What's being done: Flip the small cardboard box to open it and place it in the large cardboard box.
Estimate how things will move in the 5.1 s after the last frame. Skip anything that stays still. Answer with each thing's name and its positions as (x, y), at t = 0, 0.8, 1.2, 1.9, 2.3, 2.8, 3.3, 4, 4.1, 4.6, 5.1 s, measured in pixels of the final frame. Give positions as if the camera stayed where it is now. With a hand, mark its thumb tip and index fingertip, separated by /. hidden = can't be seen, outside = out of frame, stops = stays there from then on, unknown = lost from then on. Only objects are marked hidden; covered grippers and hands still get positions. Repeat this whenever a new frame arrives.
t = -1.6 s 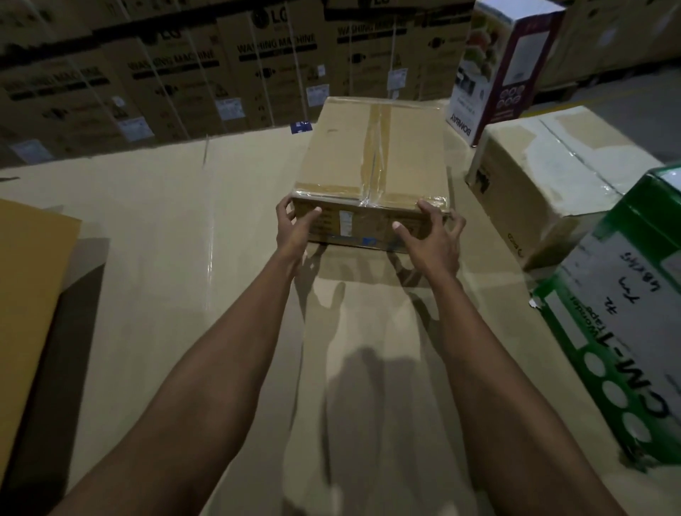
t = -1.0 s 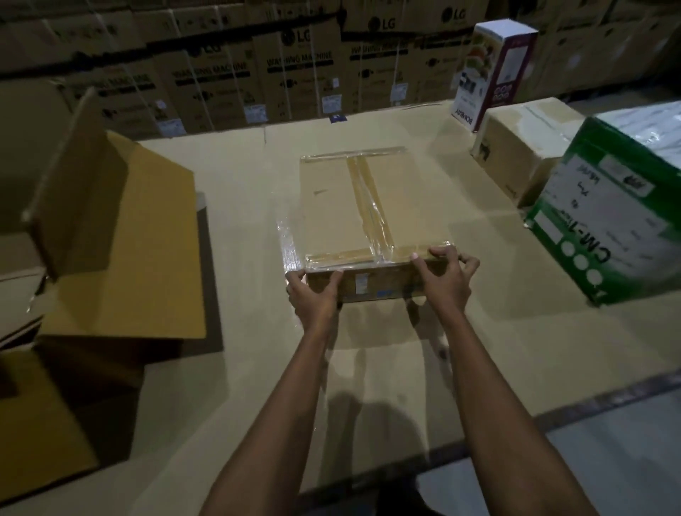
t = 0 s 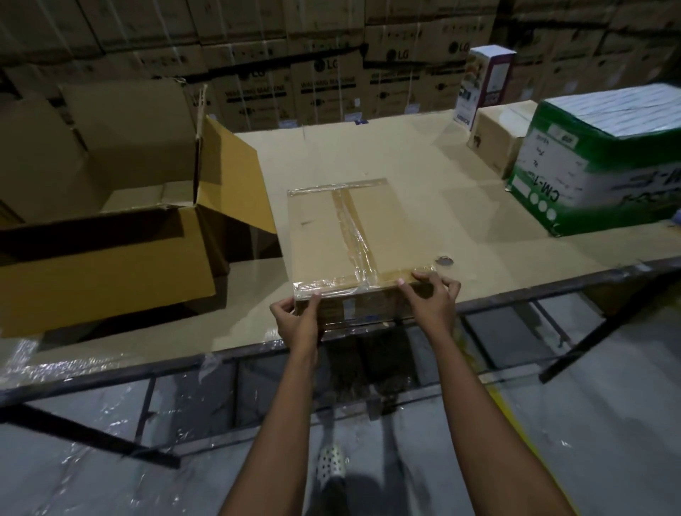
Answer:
small brown cardboard box: (356, 252) (356, 262) (357, 267) (363, 245) (404, 239) (393, 236) (404, 239) (376, 279) (379, 278) (378, 277) (349, 281)
left hand: (320, 292)/(296, 299) (362, 346)/(359, 337) (368, 357)/(368, 340) (366, 335)/(355, 313) (376, 331)/(361, 306) (331, 327)/(340, 324) (376, 328)/(400, 335) (337, 316)/(297, 313) (354, 311)/(321, 290) (343, 292)/(327, 291) (230, 324)/(232, 330)
right hand: (399, 283)/(411, 278) (351, 314)/(357, 284) (364, 327)/(363, 293) (410, 298)/(424, 267) (396, 315)/(449, 288) (350, 262)/(390, 233) (385, 272)/(417, 240) (438, 314)/(456, 306) (428, 307)/(445, 285) (390, 325)/(397, 306) (395, 324)/(399, 308)

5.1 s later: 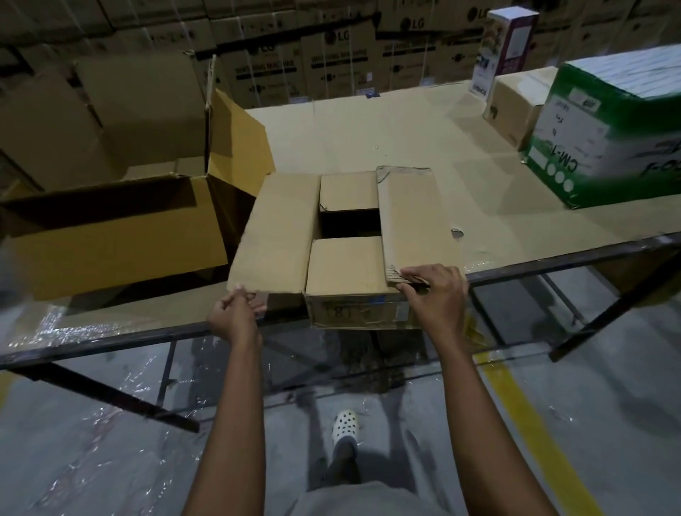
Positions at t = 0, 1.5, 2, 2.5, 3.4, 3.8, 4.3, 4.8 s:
small brown cardboard box: (356, 247) (385, 244) (379, 245) (380, 243) (384, 263) (381, 263) (374, 260) (378, 236)
left hand: (241, 289)/(244, 294) (355, 238)/(353, 239) (357, 225)/(358, 222) (366, 222)/(362, 211) (376, 329)/(373, 311) (364, 262)/(360, 256) (356, 206)/(353, 202) (361, 193)/(354, 177)
right hand: (401, 289)/(405, 274) (442, 242)/(450, 263) (398, 226)/(400, 221) (388, 223)/(389, 214) (409, 301)/(419, 299) (411, 254)/(411, 256) (385, 199)/(388, 191) (394, 190)/(396, 174)

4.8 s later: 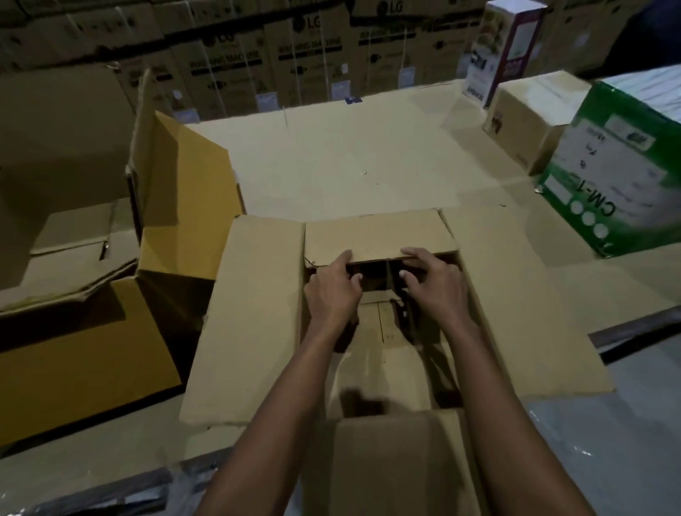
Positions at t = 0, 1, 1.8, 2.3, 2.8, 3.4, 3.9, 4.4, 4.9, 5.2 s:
small brown cardboard box: (385, 335) (387, 288) (393, 291) (389, 279) (397, 262) (400, 253) (412, 212) (387, 120) (308, 76) (350, 192)
left hand: (358, 273)/(346, 249) (353, 233)/(323, 204) (383, 405)/(351, 350) (359, 377)/(341, 366) (371, 341)/(338, 316) (363, 342)/(344, 325) (361, 300)/(343, 275) (315, 216)/(293, 183) (242, 184)/(200, 136) (303, 261)/(277, 239)
right hand: (402, 271)/(403, 247) (397, 225)/(410, 193) (465, 392)/(453, 318) (456, 367)/(473, 346) (468, 318)/(484, 294) (459, 328)/(485, 300) (466, 290)/(496, 265) (443, 218)/(484, 184) (389, 175)/(433, 130) (409, 253)/(439, 222)

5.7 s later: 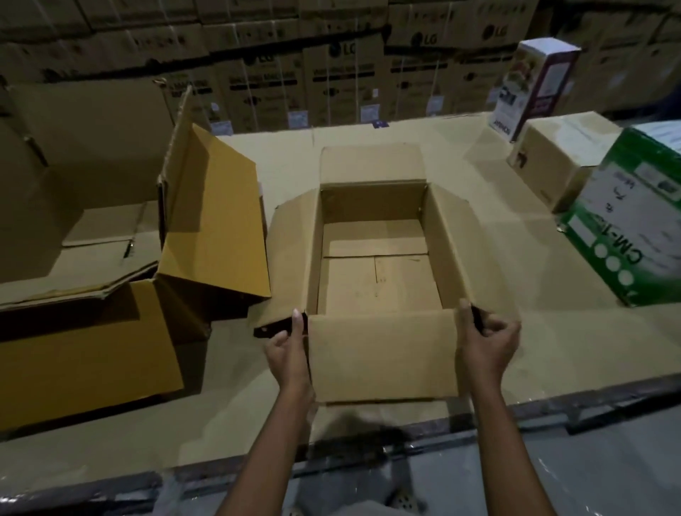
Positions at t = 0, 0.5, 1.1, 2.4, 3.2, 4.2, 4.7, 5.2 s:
small brown cardboard box: (378, 277) (390, 273) (433, 276) (125, 41) outside (19, 214) outside outside
left hand: (301, 314)/(300, 338) (314, 279)/(322, 300) (341, 272)/(347, 286) outside outside outside outside outside
right hand: (460, 303)/(482, 317) (467, 283)/(472, 298) (529, 283)/(515, 310) outside/(288, 22) (24, 76)/(30, 122) (126, 227)/(153, 232) (96, 231)/(145, 239) (71, 258)/(97, 274)

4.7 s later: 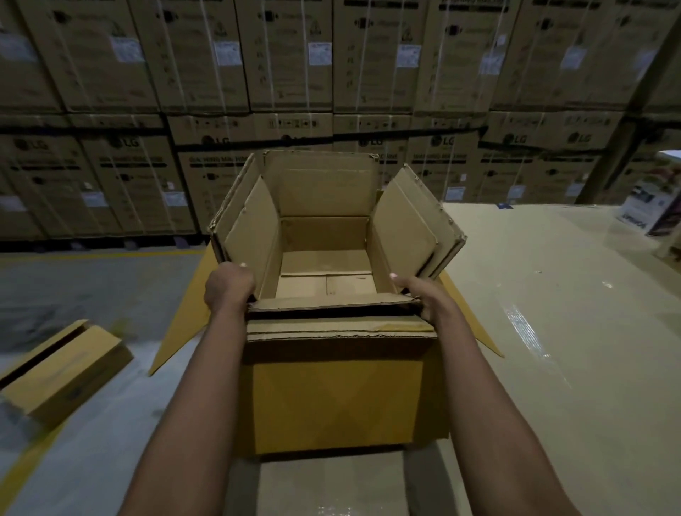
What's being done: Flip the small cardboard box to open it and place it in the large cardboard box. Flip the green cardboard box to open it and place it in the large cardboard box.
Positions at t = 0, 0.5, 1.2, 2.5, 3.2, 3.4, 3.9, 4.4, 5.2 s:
left hand: (243, 265)/(234, 279) (307, 310)/(295, 310) (490, 304)/(490, 289) outside outside outside outside outside outside
right hand: (388, 272)/(400, 285) (388, 294)/(393, 311) (503, 317)/(490, 319) outside outside outside outside outside outside

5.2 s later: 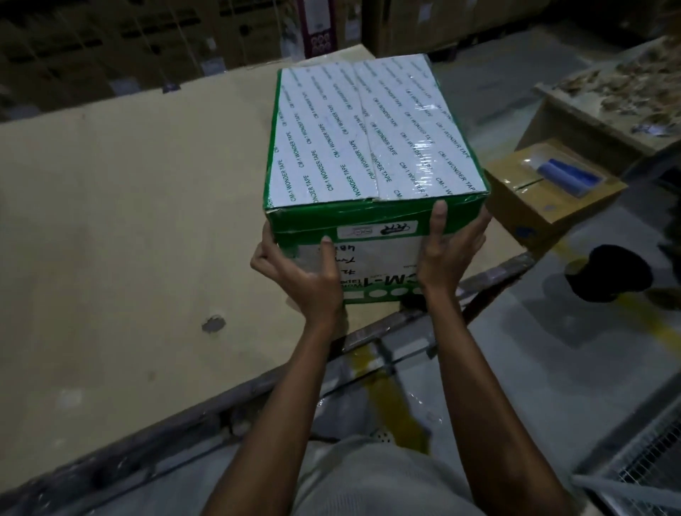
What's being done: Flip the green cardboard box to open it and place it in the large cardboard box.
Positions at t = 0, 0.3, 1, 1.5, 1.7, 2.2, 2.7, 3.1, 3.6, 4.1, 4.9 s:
green and white cardboard box: (370, 176) (287, 187) (52, 270) (28, 307) (9, 356) outside outside outside (21, 393) (9, 445) (70, 389)
left hand: (326, 241)/(275, 224) (234, 263)/(170, 253) outside (2, 432)/outside outside outside outside outside outside outside/(11, 467) (55, 478)/(94, 462)
right hand: (444, 203)/(474, 195) (339, 215)/(377, 204) (80, 316)/(153, 276) (79, 347)/(159, 304) (101, 389)/(172, 335) (43, 497)/(168, 398) outside outside (195, 415)/(229, 373) outside outside

